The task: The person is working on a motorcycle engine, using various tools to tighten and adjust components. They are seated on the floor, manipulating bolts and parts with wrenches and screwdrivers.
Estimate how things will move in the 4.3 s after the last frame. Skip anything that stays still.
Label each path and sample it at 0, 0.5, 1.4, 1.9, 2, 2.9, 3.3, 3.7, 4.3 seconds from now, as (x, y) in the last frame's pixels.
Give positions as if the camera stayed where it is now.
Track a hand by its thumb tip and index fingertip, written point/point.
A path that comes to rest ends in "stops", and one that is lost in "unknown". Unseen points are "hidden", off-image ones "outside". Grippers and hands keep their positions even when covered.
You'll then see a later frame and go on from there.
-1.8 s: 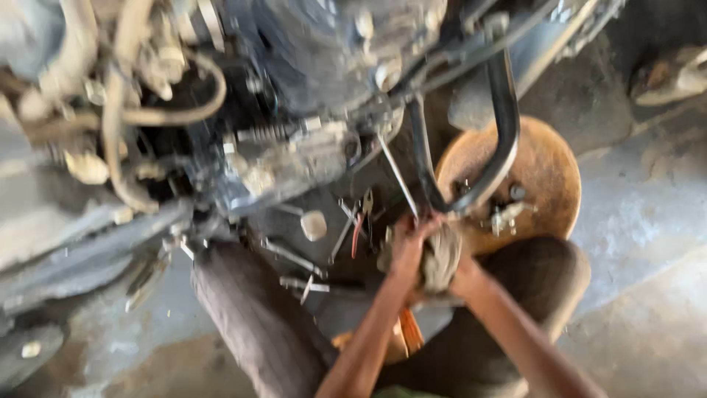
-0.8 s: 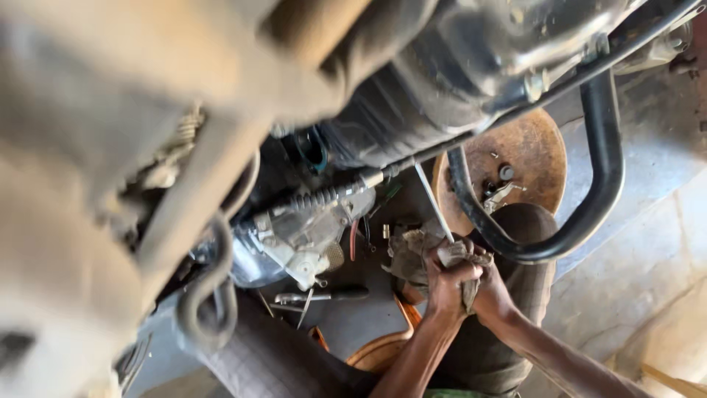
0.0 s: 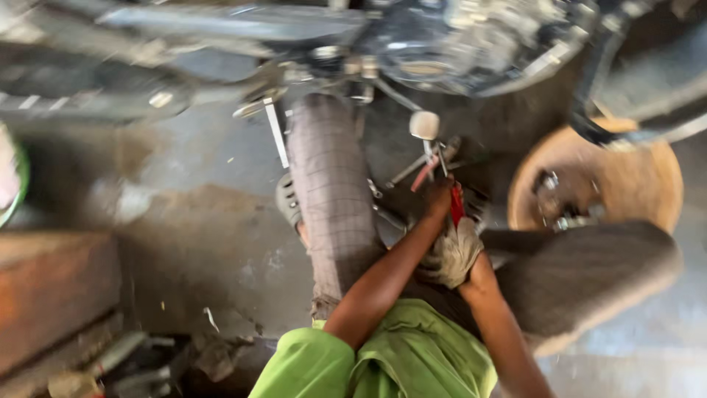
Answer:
red-handled screwdriver: (452, 188) (380, 201) (392, 205) (401, 207) (403, 205) (394, 202) (394, 197) (393, 196) (373, 192)
grey-brown rag: (453, 254) (434, 239) hidden hidden hidden hidden hidden hidden hidden
left hand: (456, 165)/(463, 172) (400, 188)/(397, 190) (402, 191)/(396, 189) (411, 198)/(402, 191) (410, 199)/(402, 193) (403, 206)/(396, 205) (402, 204)/(398, 201) (400, 200)/(400, 197) (395, 202)/(397, 203)
right hand: (468, 223)/(452, 223) (467, 254)/(465, 247) (466, 216)/(465, 199) (448, 240)/(456, 225) (455, 242)/(464, 228) (438, 210)/(441, 195) (439, 203)/(443, 191) (428, 212)/(432, 199) (306, 183)/(295, 175)

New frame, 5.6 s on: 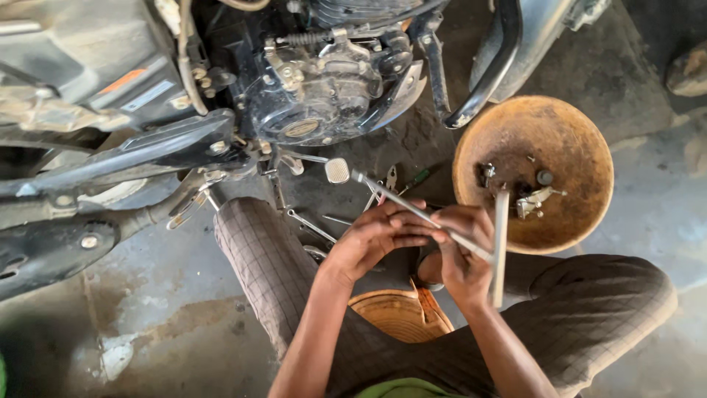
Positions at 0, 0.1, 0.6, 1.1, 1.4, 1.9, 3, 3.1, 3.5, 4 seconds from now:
T-handle socket wrench: (431, 219) (418, 218) (407, 238) (419, 228) (358, 164) (404, 146) (388, 157) (387, 153) (358, 152) (362, 150)
left hand: (397, 218)/(416, 209) (392, 203)/(414, 207) (410, 231)/(414, 236) (412, 230)/(411, 223) (407, 212)/(405, 195) (444, 187)/(440, 178) (299, 159)/(320, 172) (282, 172)/(303, 184) (187, 237)/(218, 239) (208, 228)/(239, 231)
right hand: (434, 227)/(437, 220) (423, 241)/(426, 232) (413, 271)/(393, 284) (424, 234)/(428, 196) (407, 211)/(411, 191) (398, 201)/(396, 192) (378, 175)/(352, 189) (378, 172)/(350, 184) (361, 169)/(334, 182) (367, 172)/(341, 185)

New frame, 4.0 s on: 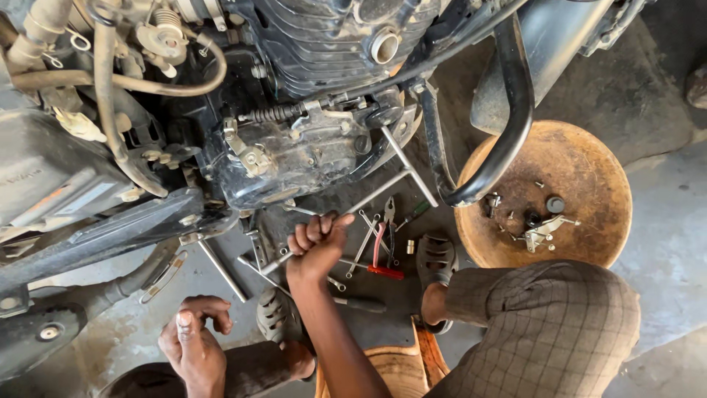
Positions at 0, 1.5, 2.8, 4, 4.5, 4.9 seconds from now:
T-handle socket wrench: (351, 211) (354, 232) (404, 221) (389, 201) (396, 205) (386, 234)
left hand: (180, 315)/(218, 305) (197, 300)/(237, 293) (247, 340)/(275, 334) (258, 341)/(268, 330) (268, 322)/(274, 313) (198, 379)/(266, 360)
right hand: (360, 225)/(332, 240) (355, 238)/(331, 253) (389, 244)/(377, 242) (384, 231)/(372, 227) (388, 234)/(378, 233) (388, 252)/(380, 257)

